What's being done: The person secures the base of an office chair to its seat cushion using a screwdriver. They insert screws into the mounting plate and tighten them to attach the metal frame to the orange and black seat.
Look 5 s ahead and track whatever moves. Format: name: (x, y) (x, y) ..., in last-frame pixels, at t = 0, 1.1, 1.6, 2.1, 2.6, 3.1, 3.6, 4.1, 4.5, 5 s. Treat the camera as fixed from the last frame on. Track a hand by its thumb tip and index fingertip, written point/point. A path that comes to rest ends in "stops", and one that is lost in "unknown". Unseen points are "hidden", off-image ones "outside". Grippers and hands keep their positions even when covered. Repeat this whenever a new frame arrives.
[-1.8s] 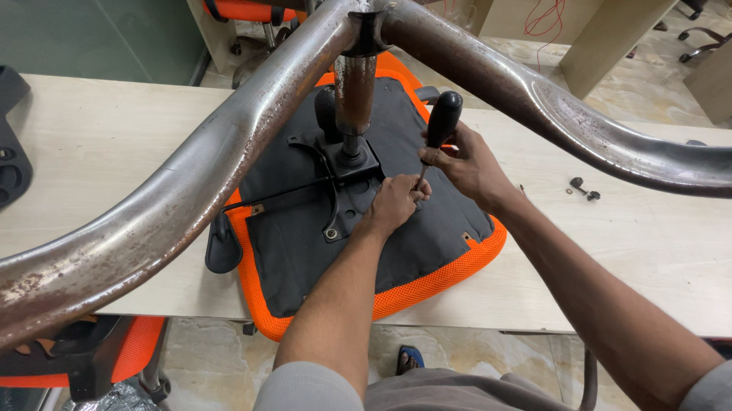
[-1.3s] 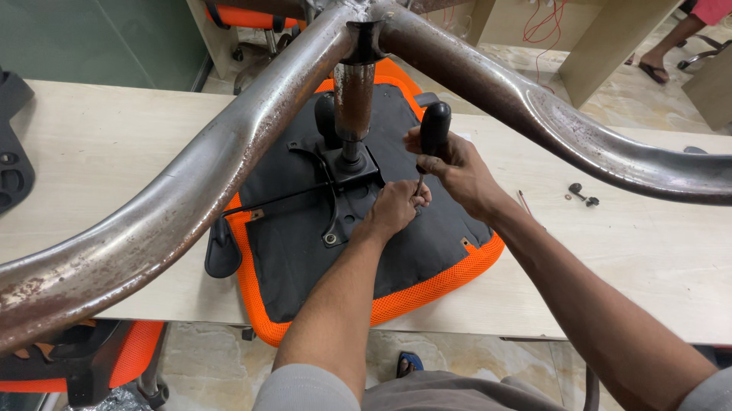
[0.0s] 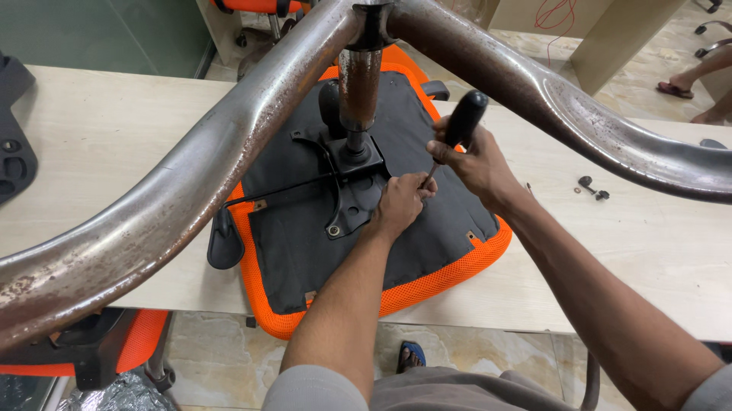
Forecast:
black-handled screwdriver: (453, 135) (446, 133) (439, 131) (441, 139) (461, 138) (445, 137) (448, 134) (444, 130) (450, 136) (434, 136)

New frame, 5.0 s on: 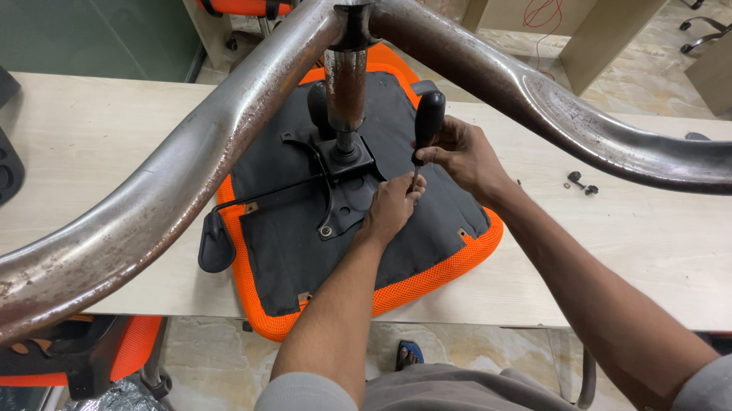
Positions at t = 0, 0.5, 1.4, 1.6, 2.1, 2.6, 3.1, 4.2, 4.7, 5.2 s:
right hand: (416, 155)/(419, 141) (421, 155)/(429, 135) (420, 150)/(415, 134) (419, 152)/(426, 133) (421, 150)/(417, 125) (423, 146)/(420, 121) (415, 142)/(426, 112) (418, 144)/(417, 115) (420, 139)/(422, 110) (426, 127)/(424, 100)

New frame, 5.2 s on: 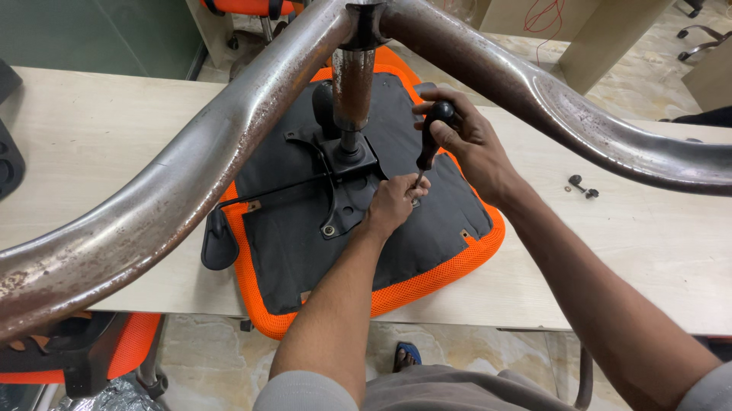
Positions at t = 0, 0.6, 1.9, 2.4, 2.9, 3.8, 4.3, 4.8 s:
black-handled screwdriver: (430, 143) (440, 137) (408, 138) (407, 134) (414, 123) (419, 130) (422, 136) (465, 149)
left hand: (424, 187)/(426, 189) (428, 183)/(424, 183) (414, 193)/(415, 191) (418, 194)/(416, 193) (418, 196)/(415, 192) stops
right hand: (429, 126)/(427, 99) (412, 125)/(439, 103) (413, 130)/(409, 106) (410, 132)/(413, 108) (424, 140)/(418, 116) (423, 141)/(416, 116) (420, 135)/(421, 111) (476, 150)/(478, 130)

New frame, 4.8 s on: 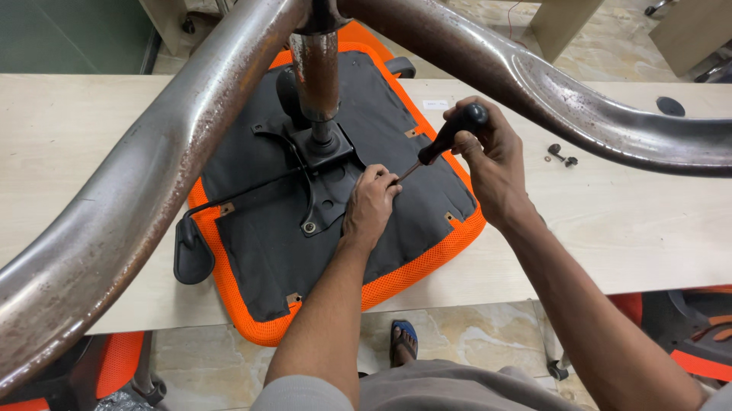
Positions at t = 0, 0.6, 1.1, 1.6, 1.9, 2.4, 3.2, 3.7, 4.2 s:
orange and black office chair seat with metal base: (329, 186) (329, 186) (329, 186) (329, 186) (325, 183) (324, 198) (337, 187) (294, 204) (275, 188)
black-handled screwdriver: (440, 143) (504, 172) (495, 198) (488, 217) stops
left hand: (401, 186)/(396, 179) (397, 186)/(394, 180) (375, 186)/(374, 182) (330, 195)/(329, 191) (254, 236)/(247, 233) (259, 242)/(226, 242) (274, 246)/(244, 278) (307, 284)/(298, 290) (125, 219)/(99, 218)
right hand: (453, 131)/(455, 109) (535, 182)/(523, 184) (500, 202)/(502, 199) (482, 209)/(508, 200) (455, 215)/(482, 225) (375, 259)/(384, 262) (394, 229)/(408, 224) (401, 191)/(398, 197) (400, 239)/(411, 245)

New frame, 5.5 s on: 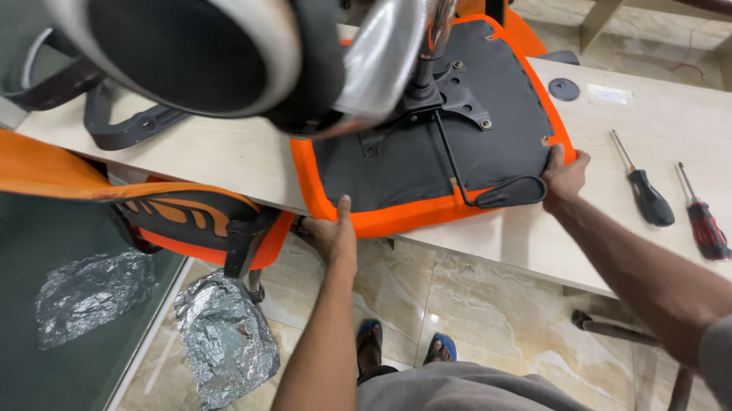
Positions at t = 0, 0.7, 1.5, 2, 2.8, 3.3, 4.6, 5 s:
orange and black office chair seat with metal base: (429, 131) (439, 130) (449, 122) (459, 119) (489, 146) (534, 146) (463, 109) (473, 69)
left hand: (348, 195)/(316, 216) (344, 185)/(321, 200) (418, 186)/(388, 209) (373, 138)/(354, 155) (424, 208)/(418, 224) (411, 192)/(384, 195) (427, 197)/(410, 194) (428, 200)/(413, 197)
right hand: (557, 146)/(573, 151) (436, 215)/(435, 219) (482, 193)/(516, 203) (486, 218)/(511, 223) (582, 221)/(600, 219) (504, 195)/(509, 180) (477, 231)/(477, 226) (476, 223)/(474, 221)

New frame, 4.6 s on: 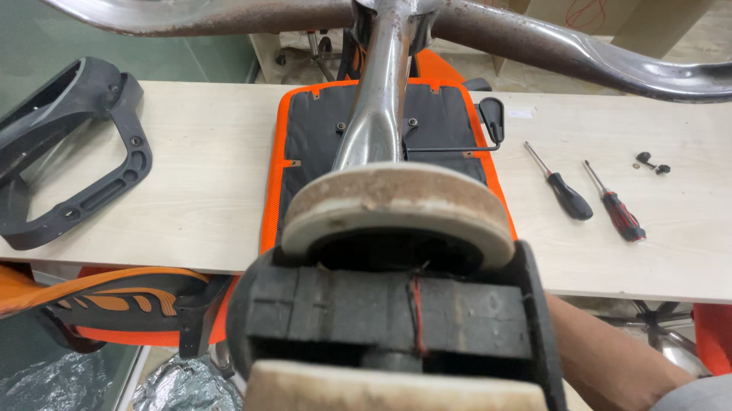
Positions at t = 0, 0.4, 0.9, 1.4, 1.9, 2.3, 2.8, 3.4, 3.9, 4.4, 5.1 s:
orange and black office chair seat with metal base: (377, 160) (378, 124) (441, 110) (366, 194) (377, 196) (370, 203) (377, 196) (368, 199) (379, 194) stops
small dark screw with washer: (661, 169) (661, 169) (661, 169) (661, 169) (661, 169) (661, 169) (644, 169) (623, 170) (468, 237) (446, 219) (436, 212)
left hand: (361, 248)/(344, 247) (362, 251)/(348, 249) (362, 250)/(353, 248) (390, 243)/(383, 238) (460, 247)/(456, 248) (505, 240)/(500, 245) (510, 229)/(506, 229) (502, 223)/(497, 219) (463, 239)/(460, 236) (441, 217)/(441, 215) (415, 209)/(414, 207)
right hand: (415, 270)/(415, 265) (413, 263)/(412, 260) (418, 250)/(416, 251) (447, 184)/(436, 189) (515, 203)/(501, 204) (551, 179)/(544, 182) (632, 184)/(650, 171) (624, 173)/(624, 169) (470, 240)/(471, 231) (447, 223)/(444, 215) (439, 214)/(437, 205)

